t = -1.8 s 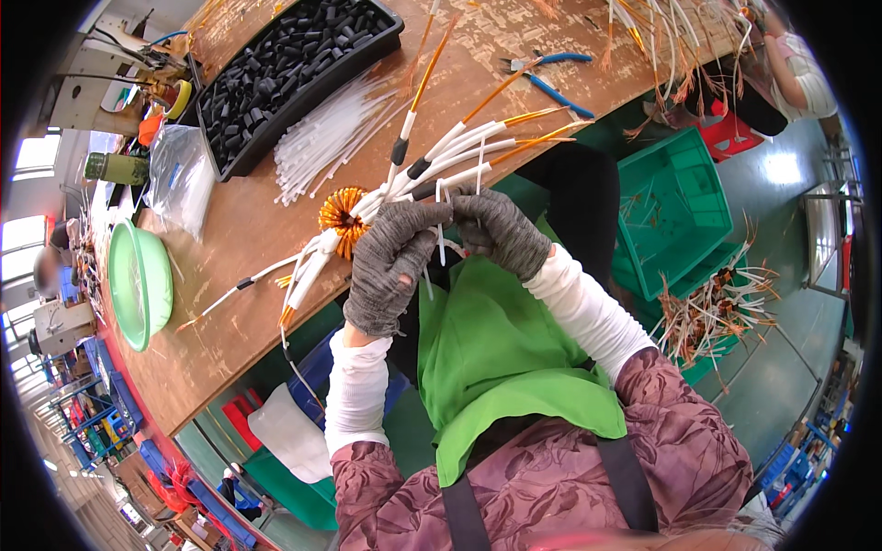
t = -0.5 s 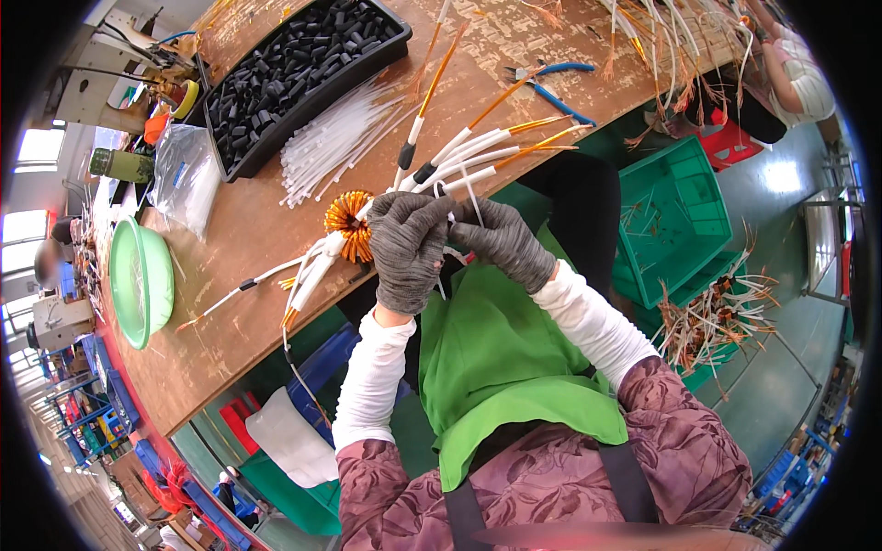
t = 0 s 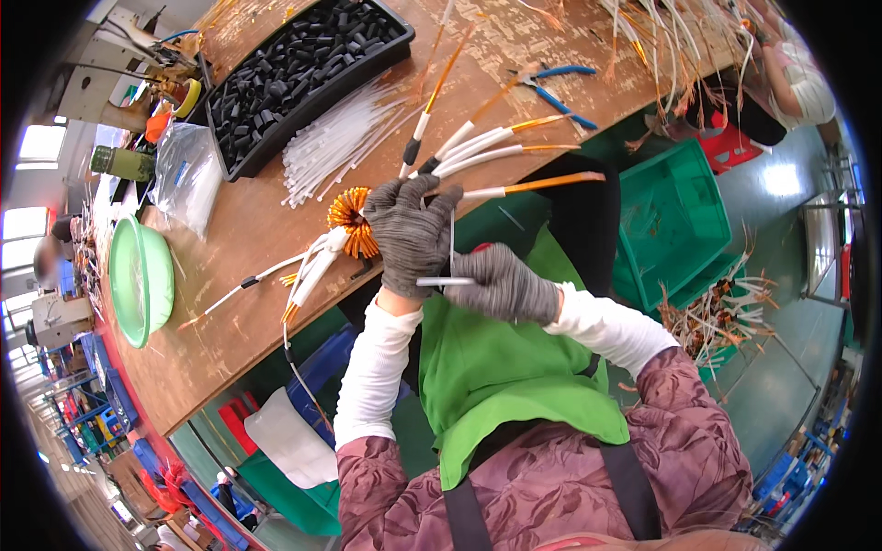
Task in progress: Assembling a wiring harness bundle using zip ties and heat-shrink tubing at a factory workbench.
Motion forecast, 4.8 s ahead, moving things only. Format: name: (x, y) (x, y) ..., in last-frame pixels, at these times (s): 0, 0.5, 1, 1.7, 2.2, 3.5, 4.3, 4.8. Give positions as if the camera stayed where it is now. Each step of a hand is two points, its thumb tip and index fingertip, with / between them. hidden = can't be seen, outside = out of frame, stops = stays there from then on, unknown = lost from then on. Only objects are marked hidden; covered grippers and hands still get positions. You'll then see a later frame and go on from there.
white zip tie: (452, 240) (418, 260) stops
white zip tie: (446, 281) (459, 239) (449, 203) (360, 190) (411, 202) (426, 206) (431, 249) (431, 249)
left hand: (447, 208)/(456, 189) (388, 251)/(348, 197) (434, 228)/(416, 198) (388, 183)/(386, 176) (416, 227)/(426, 209) (427, 211)/(429, 193) (359, 230)/(345, 201) (342, 184)/(336, 177)
right hand: (457, 298)/(465, 298) (486, 235)/(494, 226) (476, 243)/(456, 222) (449, 189)/(431, 175) (448, 190)/(439, 203) (443, 218)/(433, 208) (452, 171)/(450, 167) (462, 186)/(453, 182)

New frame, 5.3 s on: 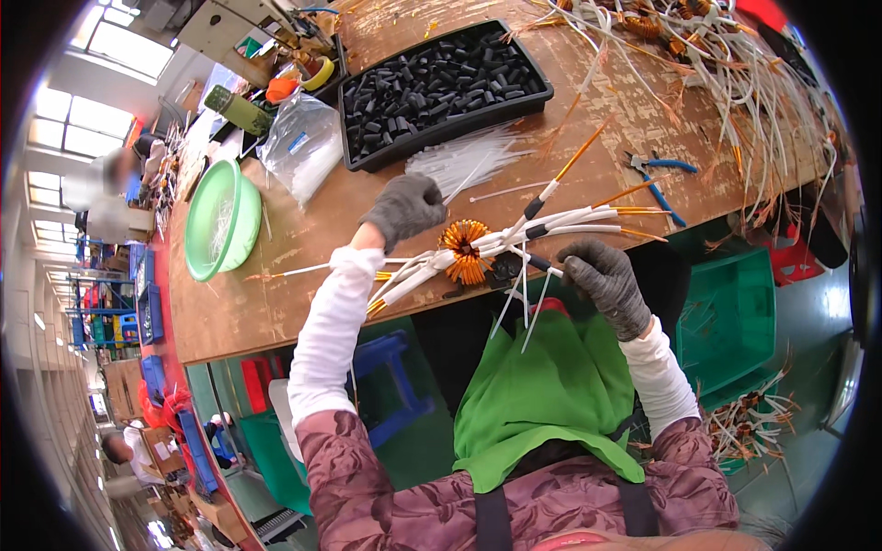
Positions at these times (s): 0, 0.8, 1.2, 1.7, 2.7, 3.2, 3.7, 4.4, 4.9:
copper coil with white-sleeved wire harness: (469, 249) (487, 256) (473, 251) (472, 250) (460, 250) (464, 253) (464, 250) (473, 248) (473, 256)
white zip tie: (460, 185) (493, 217) (424, 186) (510, 199) (536, 243) (549, 254) (546, 274) (516, 302) (516, 302)
white zip tie: hidden (496, 190) (610, 202) (590, 200) (580, 204) (581, 215) (523, 318) (554, 264) (442, 237)
left hand: (440, 212)/(435, 205) (502, 238)/(507, 233) (437, 192)/(444, 179) (507, 194)/(510, 192) (530, 242)/(533, 225) (543, 250)/(550, 235) (549, 244)/(555, 232) (473, 256)/(458, 217) (473, 235)/(475, 223)
right hand: (569, 261)/(561, 255) (538, 248)/(528, 242) (595, 238)/(590, 236) (570, 229)/(557, 226) (564, 241)/(554, 247) (563, 252)/(552, 250) (534, 333)/(535, 330) (568, 281)/(570, 270) (535, 275)/(528, 256)

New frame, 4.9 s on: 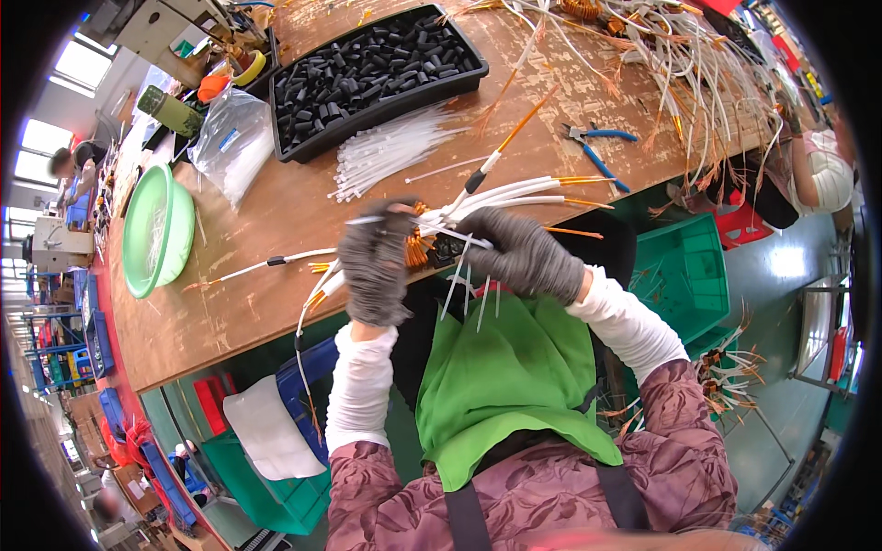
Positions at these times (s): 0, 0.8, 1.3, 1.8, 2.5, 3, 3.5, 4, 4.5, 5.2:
copper coil with white-sleeved wire harness: (413, 237) (421, 242) (414, 240) (394, 245) (388, 232) (372, 236) (399, 228) (407, 229) (410, 235) (391, 256)
white zip tie: (379, 218) (420, 191) (450, 205) hidden hidden (446, 259) (459, 271) (472, 283) (485, 294) (485, 294)
left hand: (412, 211)/(413, 200) (426, 187)/(429, 186) (439, 221)/(442, 205) (468, 222)/(464, 208) (458, 247)/(463, 224) (432, 219)/(429, 204) (467, 219)/(459, 203) (366, 176)/(361, 161) (410, 185)/(405, 177) (456, 275)/(462, 255)
right hand: (480, 250)/(471, 231) (475, 211)/(468, 225) (477, 214)/(467, 226) (492, 237)/(468, 227) (457, 245)/(449, 245) (475, 261)/(474, 265) (494, 176)/(497, 175) (499, 199)/(494, 186) (514, 220)/(511, 210) (480, 239)/(462, 222)

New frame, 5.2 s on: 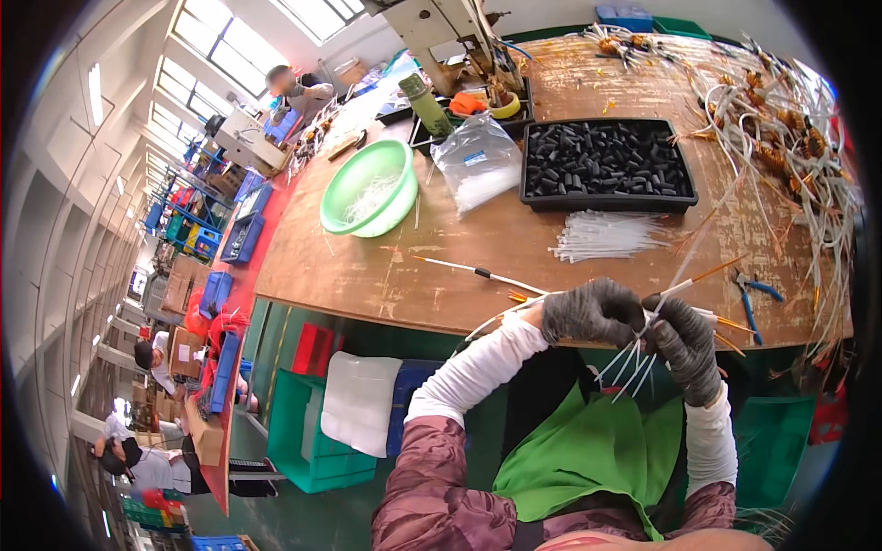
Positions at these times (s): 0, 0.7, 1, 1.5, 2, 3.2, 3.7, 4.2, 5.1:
copper coil with white-sleeved wire harness: (595, 310) (590, 303) (606, 304) (611, 300) (610, 309) (595, 294) stops
white zip tie: (645, 320) (629, 284) (607, 250) (625, 249) (635, 264) (657, 282) (659, 296) (651, 326) (641, 367)
left hand: (631, 345)/(640, 334) (649, 308)/(656, 307) (609, 247)/(620, 246) (626, 240)/(635, 246) (646, 266)/(652, 271) (653, 295)/(655, 286) (652, 325)/(665, 311) (652, 304)/(660, 284) (656, 359)/(668, 342)
right hand: (663, 324)/(653, 309) (656, 332)/(659, 331) (692, 321)/(691, 325) (690, 306)/(693, 287) (668, 308)/(662, 315) (672, 310)/(659, 312) (656, 331)/(656, 327) (645, 373)/(644, 370) (688, 363)/(698, 340)

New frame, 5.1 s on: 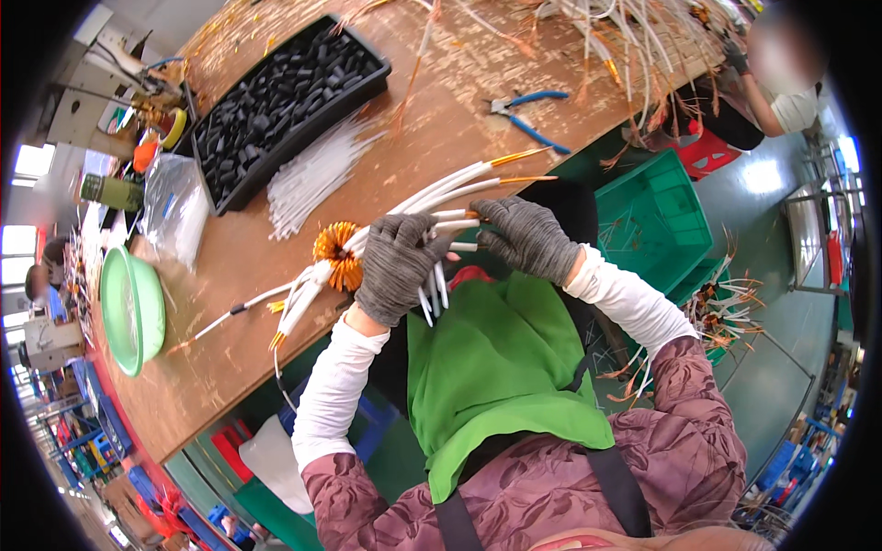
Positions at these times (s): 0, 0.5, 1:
white zip tie: (441, 282) (392, 154) (389, 148)
blue-handled cutting pliers: (526, 114) (520, 111) (555, 113)
left hand: (452, 262)/(451, 238) (417, 170)/(425, 197) (416, 163)/(425, 190)
right hand: (495, 234)/(489, 204) (542, 129)/(539, 87) (552, 134)/(546, 104)

